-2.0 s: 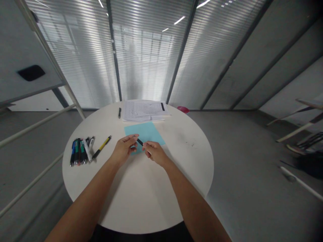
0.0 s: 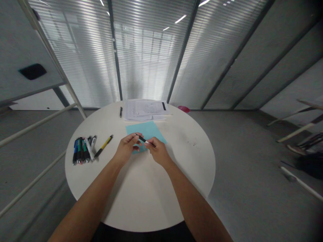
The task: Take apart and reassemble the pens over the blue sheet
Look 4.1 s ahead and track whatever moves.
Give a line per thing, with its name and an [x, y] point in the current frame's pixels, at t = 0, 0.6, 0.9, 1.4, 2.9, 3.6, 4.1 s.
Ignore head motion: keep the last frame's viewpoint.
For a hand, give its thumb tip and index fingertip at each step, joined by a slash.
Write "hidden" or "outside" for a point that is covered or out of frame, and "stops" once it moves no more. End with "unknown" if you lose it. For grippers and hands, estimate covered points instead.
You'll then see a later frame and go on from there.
right hand: [145, 143]/[147, 146] [147, 142]/[148, 148] [144, 143]/[147, 145] [145, 143]/[146, 146] [145, 143]/[147, 148] [145, 143]/[142, 150] [143, 145]/[145, 144]

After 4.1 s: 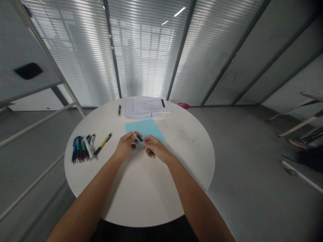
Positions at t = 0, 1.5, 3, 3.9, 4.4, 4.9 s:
white pen with black grip: [143, 143] [143, 142] [168, 128] [169, 135] [171, 135] [167, 132]
blue paper sheet: [144, 133] [144, 133] [145, 134] [149, 137] stops
left hand: [138, 134]/[141, 137] [137, 134]/[141, 134] [139, 147]/[139, 140] [139, 140]/[138, 139] stops
right hand: [142, 143]/[144, 142] [144, 140]/[142, 144] [184, 119]/[178, 128] [180, 124]/[177, 133] [173, 120]/[169, 126] [161, 126]/[161, 133]

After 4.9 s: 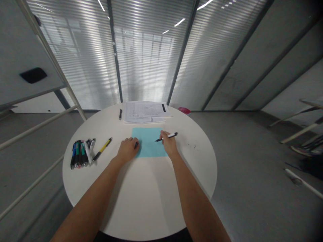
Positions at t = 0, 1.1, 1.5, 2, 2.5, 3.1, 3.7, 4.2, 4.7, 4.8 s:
white pen with black grip: [167, 137] [171, 138] [170, 137] [174, 135] [185, 139] [187, 142] [190, 146] stops
yellow pen with black grip: [102, 149] [102, 149] [102, 149] [102, 149] [102, 149] [102, 149] [102, 149] [102, 149] [113, 149] [115, 149]
left hand: [138, 145]/[138, 144] [139, 145]/[137, 144] [139, 145]/[138, 144] [139, 145]/[137, 144] [138, 145]/[138, 144] [138, 145]/[138, 144] [117, 139]/[110, 137] [112, 140]/[111, 137] stops
right hand: [161, 131]/[161, 139] [170, 129]/[175, 124] [169, 128]/[172, 124] [175, 139]/[172, 131] [186, 142]/[186, 137] [183, 139]/[185, 136] [177, 137]/[176, 134] [174, 137]/[172, 135] [171, 137]/[170, 136] [171, 137]/[169, 136]

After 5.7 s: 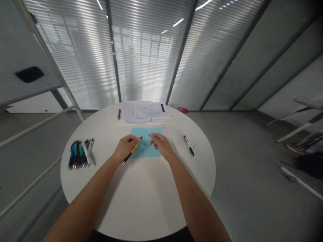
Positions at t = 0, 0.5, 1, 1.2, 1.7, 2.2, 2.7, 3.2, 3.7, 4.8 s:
yellow pen with black grip: [133, 150] [141, 145] [145, 137] [145, 138] [144, 136] stops
left hand: [141, 139]/[138, 142] [140, 142]/[141, 141] [133, 135]/[132, 137] [134, 135]/[133, 137] [134, 134]/[133, 135] stops
right hand: [152, 135]/[149, 137] [151, 136]/[151, 138] [158, 133]/[157, 135] stops

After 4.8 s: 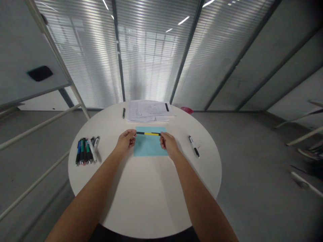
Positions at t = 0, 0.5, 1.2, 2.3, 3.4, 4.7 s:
right hand: [160, 132]/[162, 137] [161, 132]/[163, 138] [161, 132]/[160, 137] [157, 134]/[156, 133] [160, 132]/[157, 135] [158, 132]/[156, 135]

